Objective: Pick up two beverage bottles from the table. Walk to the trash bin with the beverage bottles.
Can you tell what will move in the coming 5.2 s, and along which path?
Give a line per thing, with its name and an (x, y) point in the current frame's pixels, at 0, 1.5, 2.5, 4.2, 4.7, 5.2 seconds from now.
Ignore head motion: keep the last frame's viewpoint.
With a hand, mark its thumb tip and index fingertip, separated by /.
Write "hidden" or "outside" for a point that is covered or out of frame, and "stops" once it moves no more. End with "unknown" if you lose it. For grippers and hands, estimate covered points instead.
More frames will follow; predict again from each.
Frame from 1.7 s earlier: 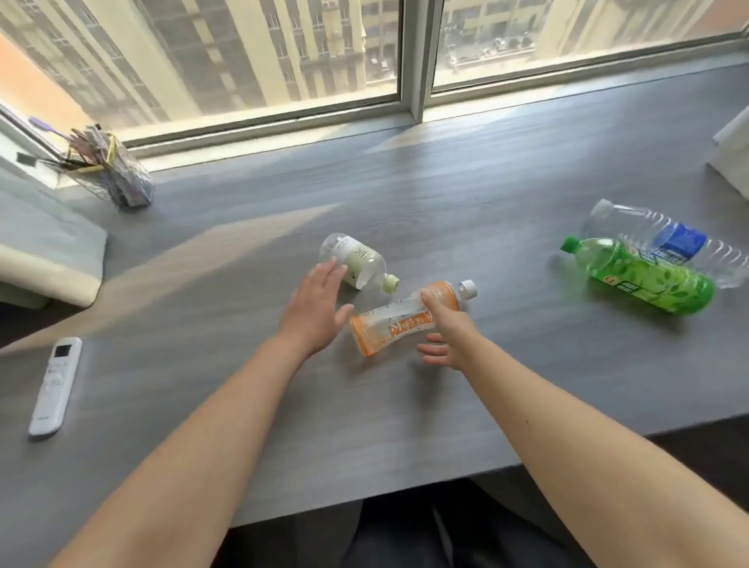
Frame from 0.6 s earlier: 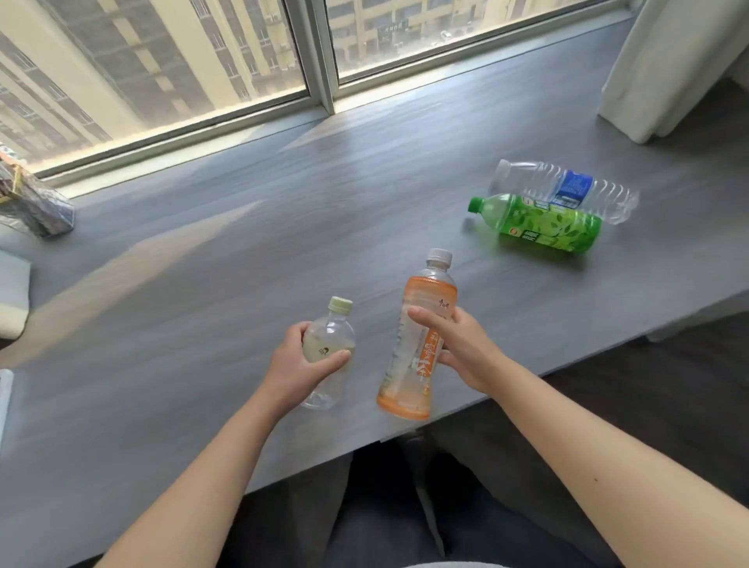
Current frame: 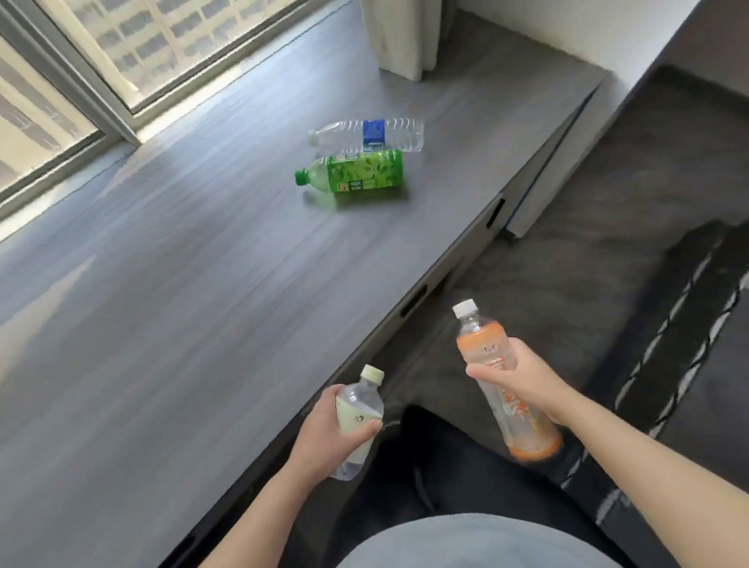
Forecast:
small clear bottle with pale green label: (357, 423) (609, 200) (747, 70) outside outside outside
orange-label bottle with white cap: (506, 384) outside outside outside outside outside
left hand: (381, 422)/(354, 387) (616, 213)/(594, 193) (741, 91)/(736, 77) outside outside outside
right hand: (467, 368)/(480, 353) outside outside outside unknown

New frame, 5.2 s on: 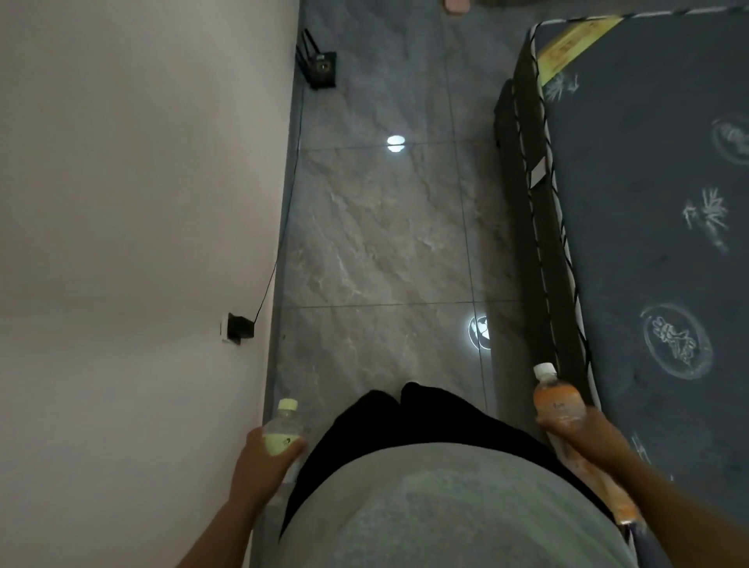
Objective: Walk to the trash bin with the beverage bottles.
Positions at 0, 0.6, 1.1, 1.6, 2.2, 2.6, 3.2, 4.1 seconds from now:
small clear bottle with pale green label: (281, 444) (274, 252) (312, 137) (322, 43) outside outside outside outside
orange-label bottle with white cap: (580, 444) (528, 284) (534, 148) (514, 52) outside outside outside outside
left hand: (305, 439)/(276, 432) (297, 246)/(277, 252) (331, 131)/(310, 138) (341, 41)/(328, 53) outside outside outside outside
right hand: (542, 430)/(581, 424) (490, 268)/(528, 274) (502, 132)/(531, 149) (487, 41)/(515, 56) outside outside outside outside

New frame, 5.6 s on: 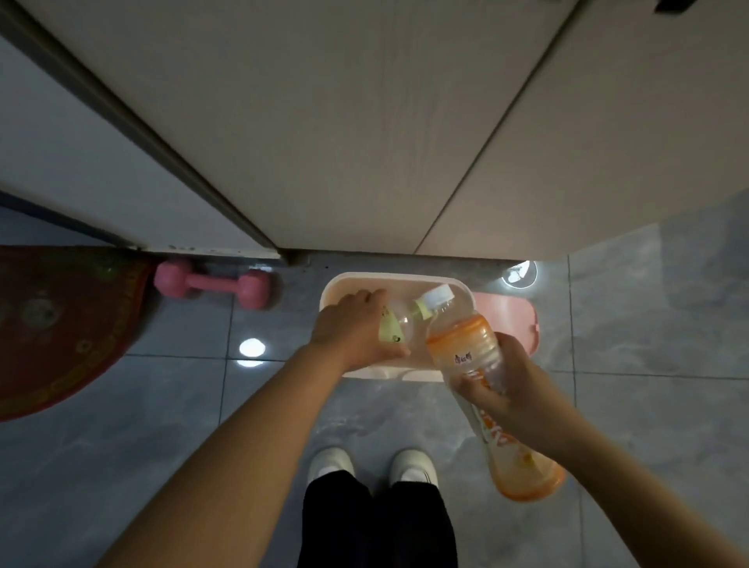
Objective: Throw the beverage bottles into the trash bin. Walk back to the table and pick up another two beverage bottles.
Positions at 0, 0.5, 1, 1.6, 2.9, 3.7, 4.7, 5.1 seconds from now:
orange-label bottle with white cap: (488, 398) (452, 360) (440, 358) (391, 332) (406, 348) (406, 348) hidden hidden
right hand: (445, 381)/(467, 340) (423, 353)/(429, 317) (401, 351)/(419, 305) (374, 344)/(381, 302) (564, 432)/(537, 437) unknown

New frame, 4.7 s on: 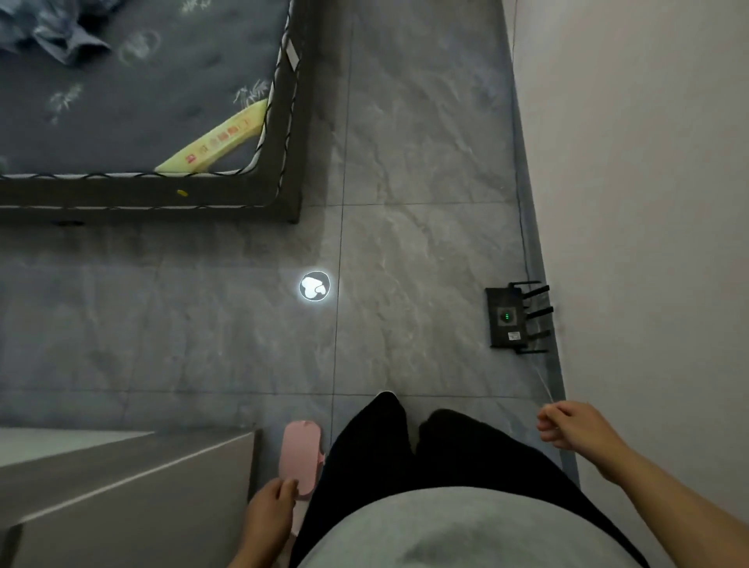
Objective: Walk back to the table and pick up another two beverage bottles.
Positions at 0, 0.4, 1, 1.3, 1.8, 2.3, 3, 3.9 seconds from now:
left hand: (291, 485)/(299, 503) (315, 291)/(321, 304) (316, 194)/(320, 206) (333, 92)/(338, 101) (371, 4)/(376, 14) outside outside outside
right hand: (548, 412)/(537, 425) (572, 364)/(564, 380) (535, 137)/(525, 156) (535, 125)/(528, 125) (553, 5)/(545, 2) outside outside outside

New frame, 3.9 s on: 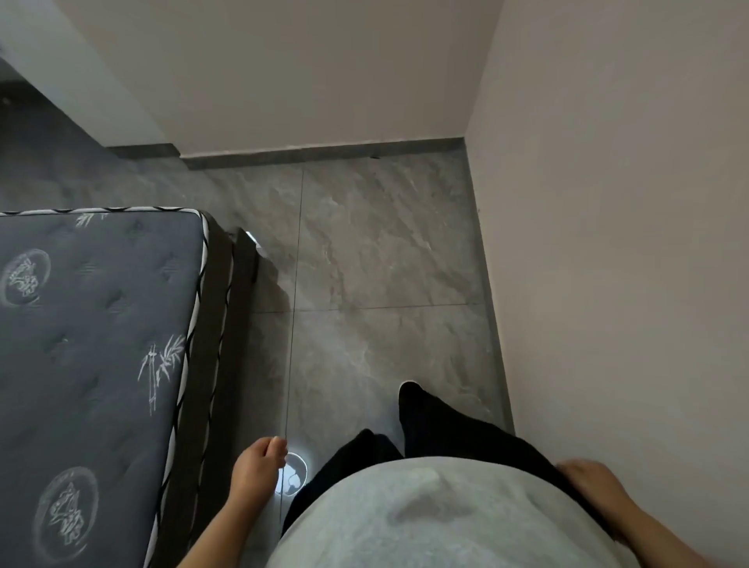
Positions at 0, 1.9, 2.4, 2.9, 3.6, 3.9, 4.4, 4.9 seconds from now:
left hand: (279, 443)/(289, 457) (193, 119)/(204, 118) (166, 105)/(175, 101) (90, 121)/(99, 115) outside outside outside outside

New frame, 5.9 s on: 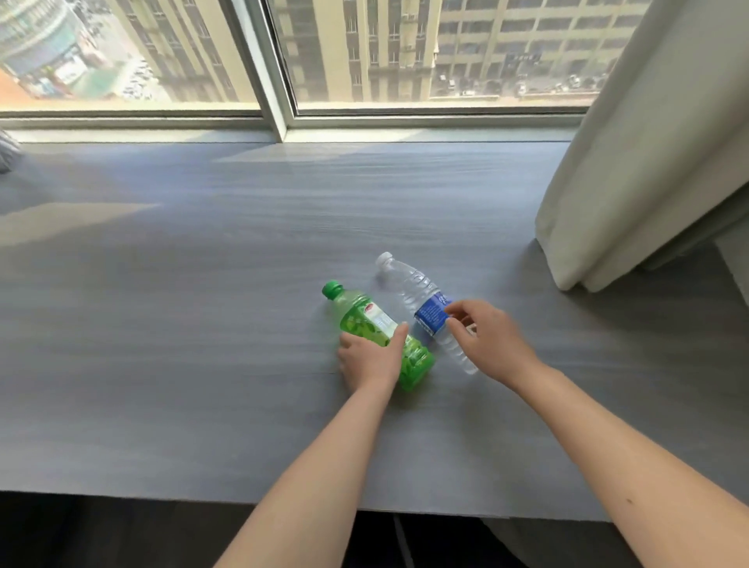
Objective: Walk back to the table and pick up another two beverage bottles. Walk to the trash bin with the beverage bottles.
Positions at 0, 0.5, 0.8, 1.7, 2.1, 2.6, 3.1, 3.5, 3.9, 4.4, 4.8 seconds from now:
bright green tea bottle: (378, 335) (364, 352) (354, 365) (334, 490) outside outside outside outside outside outside outside
clear water bottle with blue label: (432, 313) (432, 311) (431, 315) (495, 541) outside outside outside outside outside outside outside
left hand: (404, 323)/(353, 340) (384, 347)/(364, 343) (371, 366)/(358, 358) (347, 498)/(347, 460) outside/(419, 567) outside outside outside outside outside outside
right hand: (449, 319)/(444, 311) (416, 317)/(441, 283) (415, 330)/(442, 294) (462, 520)/(483, 511) outside outside outside outside outside outside outside

